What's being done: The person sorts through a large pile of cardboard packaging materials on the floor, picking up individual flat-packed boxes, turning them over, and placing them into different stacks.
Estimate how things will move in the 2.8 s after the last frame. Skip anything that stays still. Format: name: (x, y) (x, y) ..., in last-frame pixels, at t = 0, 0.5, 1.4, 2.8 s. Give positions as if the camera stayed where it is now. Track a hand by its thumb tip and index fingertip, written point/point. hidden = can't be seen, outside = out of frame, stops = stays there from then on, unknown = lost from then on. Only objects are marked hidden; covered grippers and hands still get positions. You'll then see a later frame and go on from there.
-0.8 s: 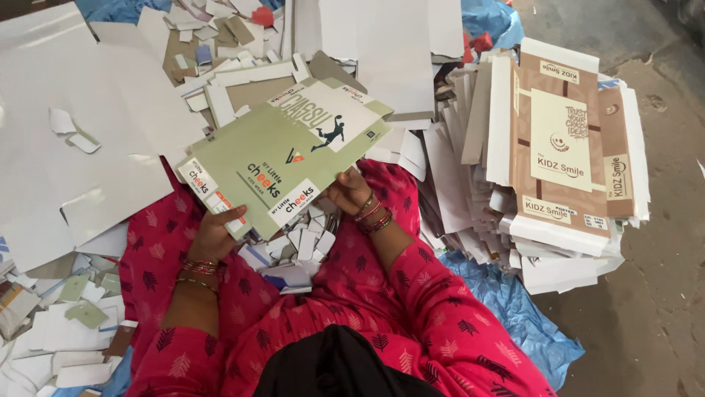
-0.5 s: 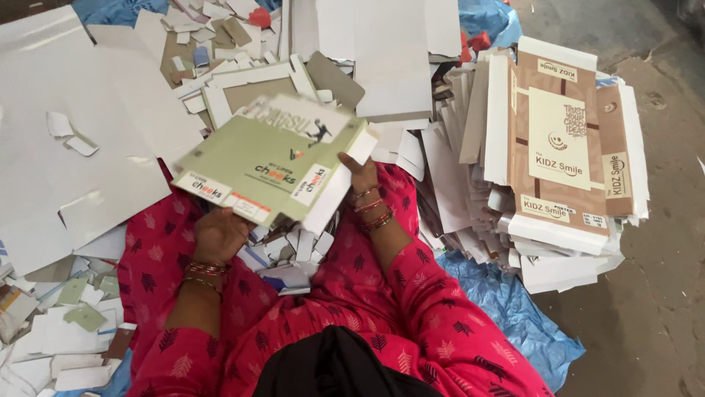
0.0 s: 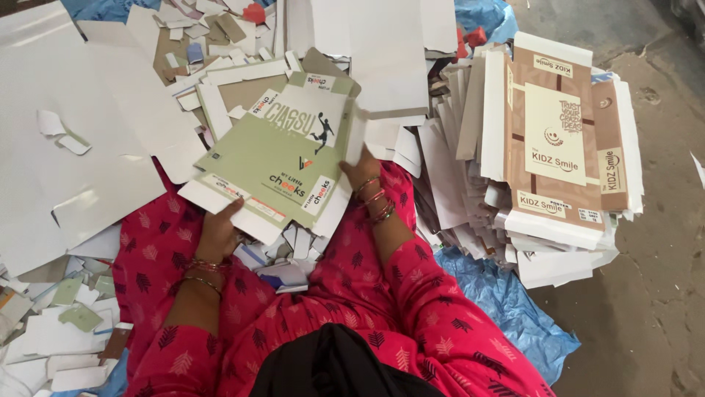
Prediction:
green printed flat-packed cardboard box: (280, 154) (270, 157) (283, 131) (277, 166)
left hand: (240, 202)/(242, 192) (257, 205)/(257, 198) (241, 209)/(258, 180) (236, 201)/(232, 171)
right hand: (341, 163)/(356, 140) (325, 174)/(321, 147) (348, 172)/(352, 136) (338, 177)/(335, 143)

